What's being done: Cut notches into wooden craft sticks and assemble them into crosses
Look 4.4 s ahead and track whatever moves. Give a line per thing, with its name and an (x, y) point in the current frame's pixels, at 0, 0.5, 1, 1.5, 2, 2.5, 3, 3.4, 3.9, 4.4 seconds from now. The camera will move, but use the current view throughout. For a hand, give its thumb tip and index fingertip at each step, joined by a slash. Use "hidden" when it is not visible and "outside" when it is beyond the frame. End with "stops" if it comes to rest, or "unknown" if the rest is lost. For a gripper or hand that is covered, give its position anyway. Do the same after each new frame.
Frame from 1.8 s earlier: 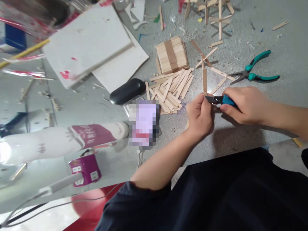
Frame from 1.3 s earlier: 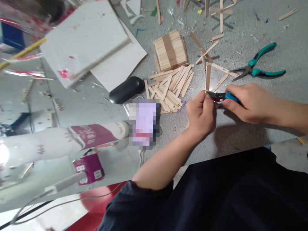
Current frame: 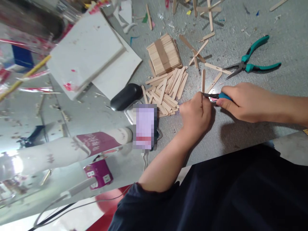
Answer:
blue and black utility knife: (225, 98) (224, 96) (231, 84) (234, 71) (260, 105) (261, 123) (250, 124) stops
wooden craft stick: (203, 89) (198, 87) (215, 98) (223, 109) (224, 118) (224, 121) stops
left hand: (205, 95)/(202, 109) (199, 93)/(198, 110) (230, 107)/(229, 122) (220, 101)/(214, 112) (218, 123)/(216, 114) (227, 153)/(222, 127) (224, 149)/(225, 129) stops
right hand: (212, 102)/(225, 105) (212, 102)/(222, 99) (212, 99)/(218, 103) (217, 86)/(230, 87) (239, 112)/(258, 114) (241, 130)/(259, 130) (231, 124)/(257, 129) (227, 126)/(257, 131) stops

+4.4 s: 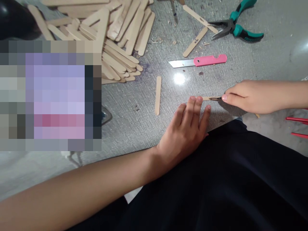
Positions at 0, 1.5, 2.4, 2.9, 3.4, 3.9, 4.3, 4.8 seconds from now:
left hand: (206, 128)/(209, 106) (202, 122)/(211, 107) (200, 124)/(211, 105) (200, 125)/(212, 106) (201, 127)/(211, 106) stops
right hand: (212, 101)/(237, 105) (216, 102)/(238, 109) (215, 102)/(241, 102) (219, 103)/(242, 108) (213, 102)/(238, 108) (216, 102)/(238, 108) (218, 100)/(237, 108) (219, 101)/(239, 108)

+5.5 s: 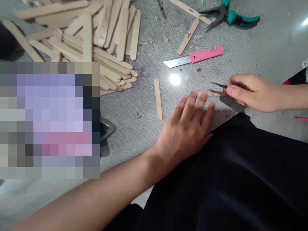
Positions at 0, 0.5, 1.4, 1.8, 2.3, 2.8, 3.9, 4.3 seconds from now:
blue and black utility knife: (236, 90) (235, 104) (233, 94) (231, 92) (234, 89) (230, 88) (230, 61) (232, 59)
wooden craft stick: (211, 94) (206, 97) (208, 97) (209, 97) (212, 97) (210, 98) (185, 23) (188, 32)
left hand: (210, 131)/(214, 103) (208, 133)/(220, 106) (207, 133)/(218, 109) (207, 132)/(218, 109) (209, 131)/(220, 109) (208, 131)/(219, 108) (177, 32)/(183, 42) (183, 35)/(187, 49)
right hand: (215, 91)/(235, 98) (216, 93)/(222, 112) (214, 97)/(240, 100) (212, 97)/(242, 98) (221, 95)/(244, 95) (217, 95)/(240, 95) (197, 17)/(218, 64) (199, 32)/(222, 64)

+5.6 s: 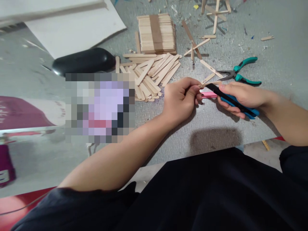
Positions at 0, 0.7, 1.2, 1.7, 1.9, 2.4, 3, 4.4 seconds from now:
wooden craft stick: (206, 85) (204, 89) (203, 82) (205, 82) (204, 83) (208, 87) (205, 79) (213, 112)
left hand: (201, 84)/(202, 90) (197, 89)/(200, 92) (200, 80)/(199, 88) (204, 82)/(201, 90) (203, 82)/(201, 90) (204, 85)/(204, 94) (204, 84)/(202, 90) (211, 108)/(212, 102)
right hand: (211, 83)/(227, 106) (208, 88)/(229, 108) (208, 85)/(223, 107) (209, 86)/(222, 109) (209, 86)/(223, 108) (208, 88)/(223, 110) (213, 82)/(219, 107) (205, 102)/(218, 99)

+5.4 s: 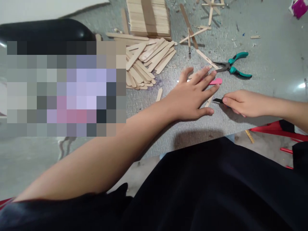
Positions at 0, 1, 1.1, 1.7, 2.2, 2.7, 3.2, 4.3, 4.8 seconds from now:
blue and black utility knife: (231, 103) (230, 100) (229, 100) (229, 100) (248, 103) (245, 104) (245, 103) (240, 115) (240, 118)
left hand: (217, 117)/(221, 90) (216, 112)/(221, 88) (216, 112)/(222, 88) (217, 112)/(224, 89) (216, 113)/(223, 89) (213, 112)/(221, 90) (212, 112)/(222, 88) (215, 121)/(221, 86) (217, 117)/(221, 87)
right hand: (218, 101)/(233, 109) (219, 99)/(232, 107) (220, 99)/(232, 106) (230, 106)/(230, 105) (220, 99)/(227, 107) (217, 97)/(223, 108) (219, 97)/(226, 107) (216, 101)/(222, 113) (222, 103)/(220, 115)

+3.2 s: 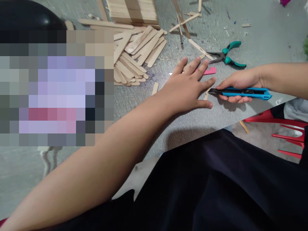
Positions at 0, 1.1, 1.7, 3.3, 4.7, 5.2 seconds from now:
blue and black utility knife: (242, 93) (237, 105) (237, 108) (247, 101) (217, 95) (218, 96)
wooden craft stick: (207, 93) (208, 97) (209, 97) (212, 96) (194, 75) (196, 75)
left hand: (209, 105)/(217, 80) (213, 114)/(216, 78) (214, 110)/(216, 79) (218, 108)/(216, 79) (202, 71)/(195, 77) (203, 70)/(197, 76)
right hand: (215, 89)/(223, 99) (213, 94)/(220, 105) (218, 95)/(218, 106) (217, 98)/(222, 104) (200, 85)/(211, 97) (199, 84)/(205, 96)

